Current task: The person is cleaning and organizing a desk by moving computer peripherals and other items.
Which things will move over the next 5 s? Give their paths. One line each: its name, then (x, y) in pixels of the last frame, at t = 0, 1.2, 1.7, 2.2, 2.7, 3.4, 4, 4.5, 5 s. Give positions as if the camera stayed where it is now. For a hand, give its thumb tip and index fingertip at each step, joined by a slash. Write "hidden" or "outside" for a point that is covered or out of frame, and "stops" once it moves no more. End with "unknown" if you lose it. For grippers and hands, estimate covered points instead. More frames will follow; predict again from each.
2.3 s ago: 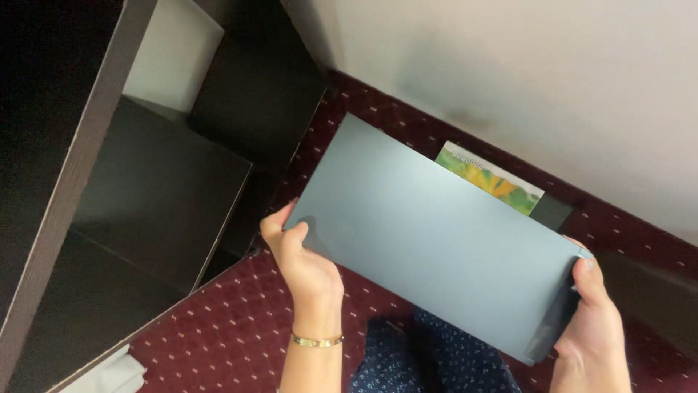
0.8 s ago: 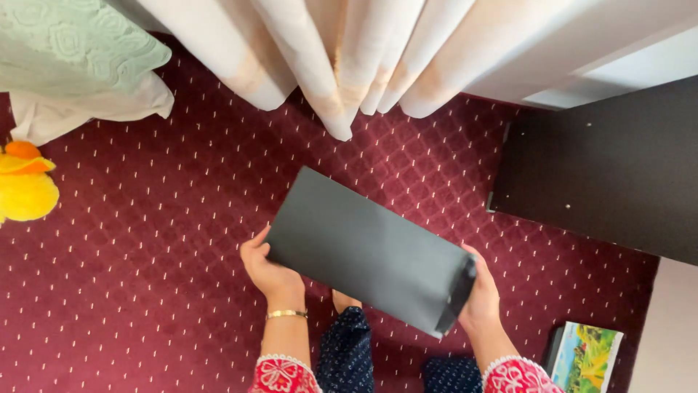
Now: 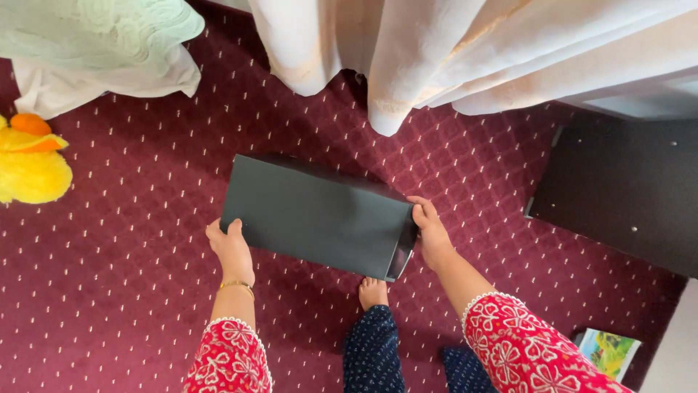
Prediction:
black computer tower: (320, 218) (560, 29) stops
dark wooden desk: (622, 191) (622, 191) (622, 191) (622, 191) outside outside outside outside outside
left hand: (238, 223)/(229, 220) outside (636, 248)/(620, 247) outside/(697, 197) outside (691, 114)/(638, 135) outside/(652, 131) (651, 204)/(605, 226) (556, 344)/(522, 347)
right hand: (416, 205)/(408, 199) outside outside outside outside outside outside outside outside

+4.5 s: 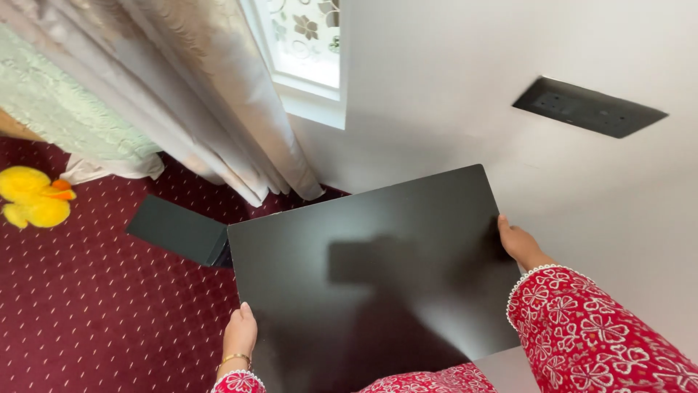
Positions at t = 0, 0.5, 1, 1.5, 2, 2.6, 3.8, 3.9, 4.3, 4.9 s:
dark wooden desk: (371, 286) (320, 303) (297, 311) (303, 283) (325, 240) stops
left hand: (243, 303)/(247, 315) outside outside (189, 361)/(173, 366) (373, 325)/(373, 319) outside outside outside outside outside
right hand: (503, 216)/(508, 232) (409, 200)/(423, 210) (368, 198)/(386, 207) (410, 216)/(414, 207) (508, 382)/(504, 375) outside outside outside outside outside

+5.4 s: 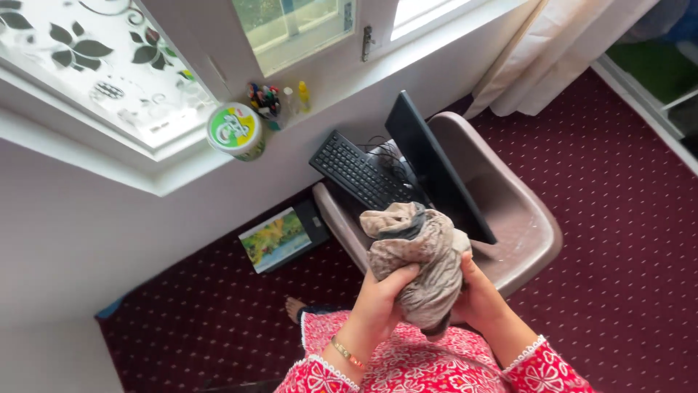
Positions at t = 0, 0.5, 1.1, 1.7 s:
crumpled beige cloth: (418, 260) (471, 281) outside outside
left hand: (414, 267)/(414, 241) (447, 286)/(401, 262) outside outside
right hand: (461, 257)/(436, 239) (486, 259)/(464, 247) outside outside

